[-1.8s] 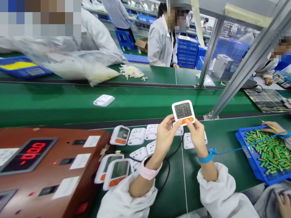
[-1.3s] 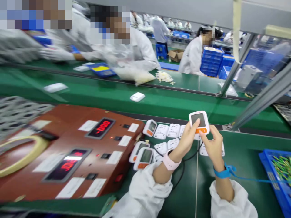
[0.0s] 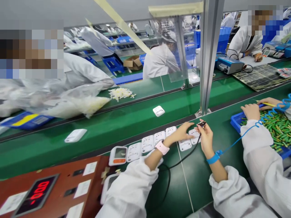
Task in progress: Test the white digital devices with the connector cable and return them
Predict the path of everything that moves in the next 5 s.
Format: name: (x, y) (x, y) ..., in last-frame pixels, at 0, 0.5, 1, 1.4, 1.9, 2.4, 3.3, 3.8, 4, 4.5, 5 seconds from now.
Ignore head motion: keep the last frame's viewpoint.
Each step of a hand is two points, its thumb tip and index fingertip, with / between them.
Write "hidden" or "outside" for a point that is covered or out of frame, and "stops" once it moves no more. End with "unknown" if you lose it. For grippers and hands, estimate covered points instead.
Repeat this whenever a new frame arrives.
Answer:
white digital device with orange buttons: (195, 136) (178, 121) (148, 125) (152, 126) (155, 129) (156, 129) (156, 129) (172, 121) (171, 119) stops
black connector cable: (184, 158) (185, 158) (175, 163) (165, 167) (166, 167) (166, 167) (166, 167) (164, 163) (167, 161) stops
left hand: (193, 136)/(194, 125) (181, 122)/(176, 112) (139, 121)/(142, 112) (130, 122)/(143, 110) (131, 123)/(149, 110) (131, 124)/(150, 111) (131, 124)/(148, 111) (160, 130)/(166, 121) (160, 127)/(164, 121) (163, 128)/(163, 122) (164, 130)/(164, 124)
right hand: (198, 125)/(200, 120) (197, 126)/(200, 120) (179, 131)/(183, 122) (165, 135)/(164, 132) (166, 136)/(164, 136) (165, 137)/(161, 137) (162, 135)/(158, 135) (164, 136)/(165, 132) (164, 135)/(164, 128) (168, 125)/(167, 125) (170, 125)/(168, 124)

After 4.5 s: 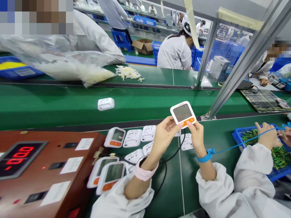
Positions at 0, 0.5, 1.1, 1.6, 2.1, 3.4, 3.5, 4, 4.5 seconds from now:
white digital device with orange buttons: (183, 114) (184, 116) (185, 115) (173, 118) (182, 123) (153, 104) stops
white digital device with orange buttons: (186, 142) (186, 142) (186, 142) (186, 142) (186, 142) (188, 135) (185, 127) (158, 118) (166, 121)
black connector cable: (176, 153) (176, 155) (176, 156) (167, 162) (180, 167) (185, 159) (183, 161) (176, 164) (174, 163)
left hand: (184, 122)/(181, 117) (186, 125)/(182, 119) (186, 125)/(181, 120) (180, 121)/(170, 111) (187, 127)/(181, 120) (194, 144)/(189, 126) (190, 132)/(185, 117) (160, 114)/(159, 104) (151, 110)/(170, 106)
right hand: (186, 121)/(182, 120) (187, 122)/(184, 120) (188, 122)/(184, 120) (175, 132)/(175, 123) (191, 134)/(191, 124) (214, 126)/(209, 125) (201, 130)/(201, 124) (182, 135)/(182, 128) (179, 134)/(180, 132)

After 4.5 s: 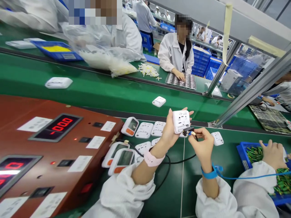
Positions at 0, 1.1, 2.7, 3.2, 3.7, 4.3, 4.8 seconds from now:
white digital device with orange buttons: (181, 121) (182, 123) (196, 120) (196, 121) (196, 121) (191, 129) (180, 113)
black connector cable: (183, 161) (186, 160) (185, 154) (183, 155) (182, 156) (183, 172) (185, 165)
left hand: (171, 108)/(186, 108) (173, 112)/(187, 107) (198, 127)/(194, 121) (200, 129)/(195, 122) (200, 130)/(195, 123) (198, 132)/(190, 116) (185, 109)/(185, 110)
right hand: (191, 135)/(192, 133) (191, 134)/(188, 135) (200, 124)/(196, 124) unknown

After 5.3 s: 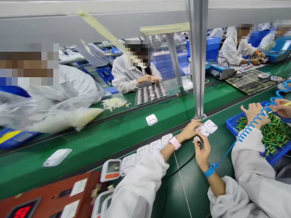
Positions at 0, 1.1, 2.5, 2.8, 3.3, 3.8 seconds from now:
white digital device with orange buttons: (203, 130) (176, 138) (129, 150) (127, 151) (117, 156) (138, 147)
black connector cable: (182, 166) (184, 168) (152, 185) (154, 184) (151, 186) (161, 181)
left hand: (201, 129)/(203, 124) (185, 142)/(176, 127) (119, 141)/(139, 126) (116, 141)/(138, 126) (102, 148)/(136, 127) (141, 140)/(149, 129)
right hand: (195, 141)/(196, 133) (196, 135)/(199, 128) (151, 152)/(150, 151) (152, 152)/(151, 151) (148, 153)/(145, 155) (157, 149)/(154, 147)

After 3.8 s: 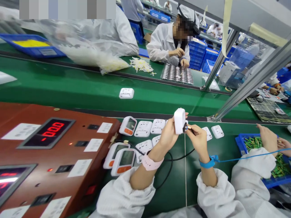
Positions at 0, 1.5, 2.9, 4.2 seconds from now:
white digital device with orange buttons: (180, 121) (220, 123) (190, 117) (137, 94)
black connector cable: (182, 157) (190, 159) (185, 161) (189, 158)
left hand: (178, 116)/(183, 109) (203, 134)/(197, 127) (189, 117)/(181, 111) unknown
right hand: (185, 130)/(183, 127) (202, 133)/(198, 131) (203, 132)/(205, 125) (215, 135)/(218, 128)

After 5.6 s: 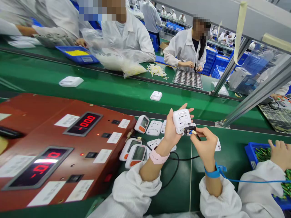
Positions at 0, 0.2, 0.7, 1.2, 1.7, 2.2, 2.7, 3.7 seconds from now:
white digital device with orange buttons: (182, 121) (183, 121) (183, 122) (183, 122) (187, 123) (208, 126) (209, 128) (207, 133)
black connector cable: (187, 159) (188, 159) (189, 159) (188, 158) (191, 160) (196, 164) (195, 159) (194, 162)
left hand: (173, 108)/(187, 104) (175, 109)/(188, 104) (176, 109)/(188, 105) (177, 111)/(187, 104) (187, 116)/(191, 109) (207, 129)/(205, 128) (209, 134)/(204, 128) (211, 137)/(205, 128)
right hand: (195, 133)/(193, 131) (194, 134)/(192, 132) (194, 133)/(191, 132) (192, 132)/(187, 129) (194, 132)/(190, 129) (201, 136)/(198, 133) (206, 134)/(203, 130) (204, 139)/(205, 133)

